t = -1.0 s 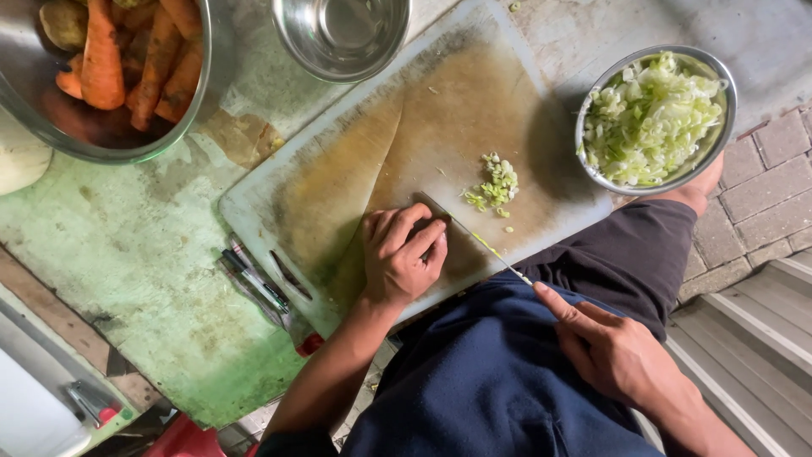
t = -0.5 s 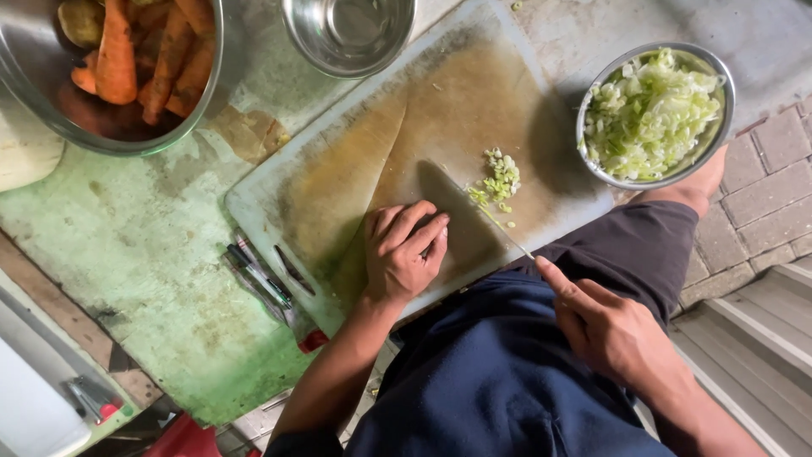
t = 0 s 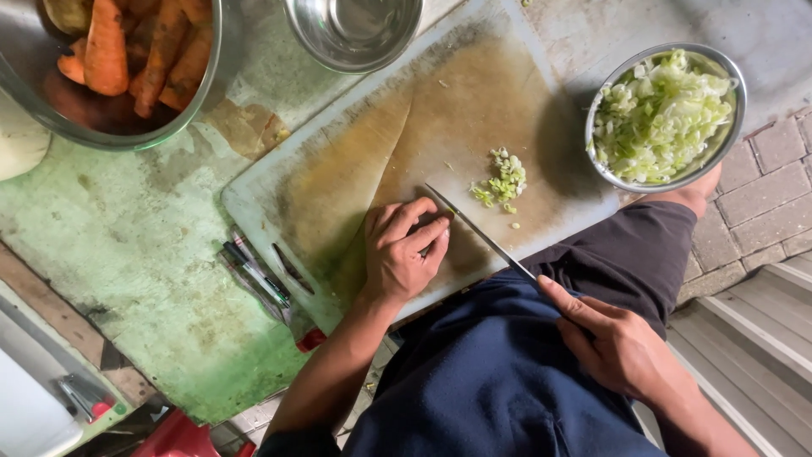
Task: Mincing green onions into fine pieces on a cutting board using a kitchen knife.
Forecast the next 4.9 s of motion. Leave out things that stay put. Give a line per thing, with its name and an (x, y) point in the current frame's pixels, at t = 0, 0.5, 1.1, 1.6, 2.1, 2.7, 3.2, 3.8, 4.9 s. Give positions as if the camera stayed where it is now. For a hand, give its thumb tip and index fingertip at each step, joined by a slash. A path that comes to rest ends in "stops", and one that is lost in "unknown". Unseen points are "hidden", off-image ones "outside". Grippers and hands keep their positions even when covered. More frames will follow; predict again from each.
kitchen knife with black handle: (505, 255) (506, 257) (500, 251) (553, 238) (590, 236) (696, 232) (733, 233) (808, 270) (577, 234)
left hand: (442, 222)/(449, 225) (442, 223)/(449, 226) (439, 223)/(447, 230) (478, 204)/(483, 205) (604, 299)/(620, 244) (701, 289)/(763, 226) (682, 254)/(731, 179) (672, 175)/(686, 130) (523, 199)/(463, 109)
right hand: (564, 327)/(544, 277) (569, 328)/(546, 277) (558, 319)/(537, 273) (602, 308)/(587, 275) (619, 303)/(636, 276) (707, 292)/(738, 273) (751, 306)/(785, 288) (809, 363)/outside (619, 292)/(605, 247)

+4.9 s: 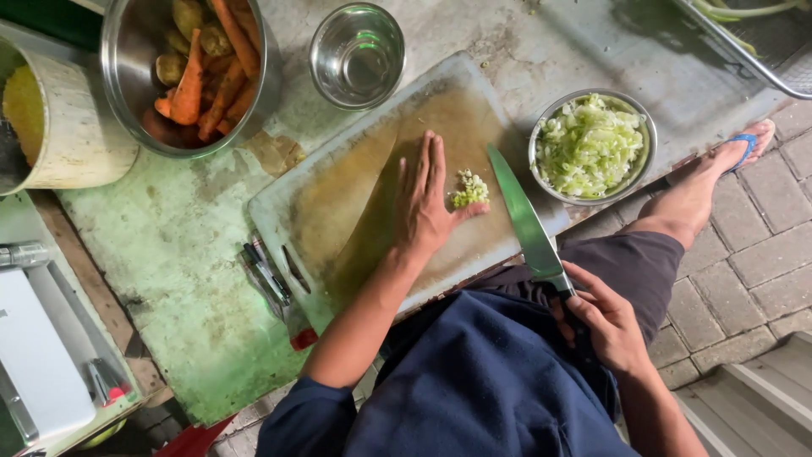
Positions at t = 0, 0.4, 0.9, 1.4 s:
kitchen knife with black handle: (537, 248) (494, 245) (497, 240) (590, 258)
small pile of minced green onion: (469, 190) (473, 183) (477, 173) hidden
left hand: (486, 214)/(436, 140) (515, 170)/(460, 126) (502, 149)/(458, 109) (595, 61)/(630, 74)
right hand: (573, 299)/(562, 261) (509, 279)/(500, 243) (501, 285)/(503, 244) (583, 339)/(600, 308)

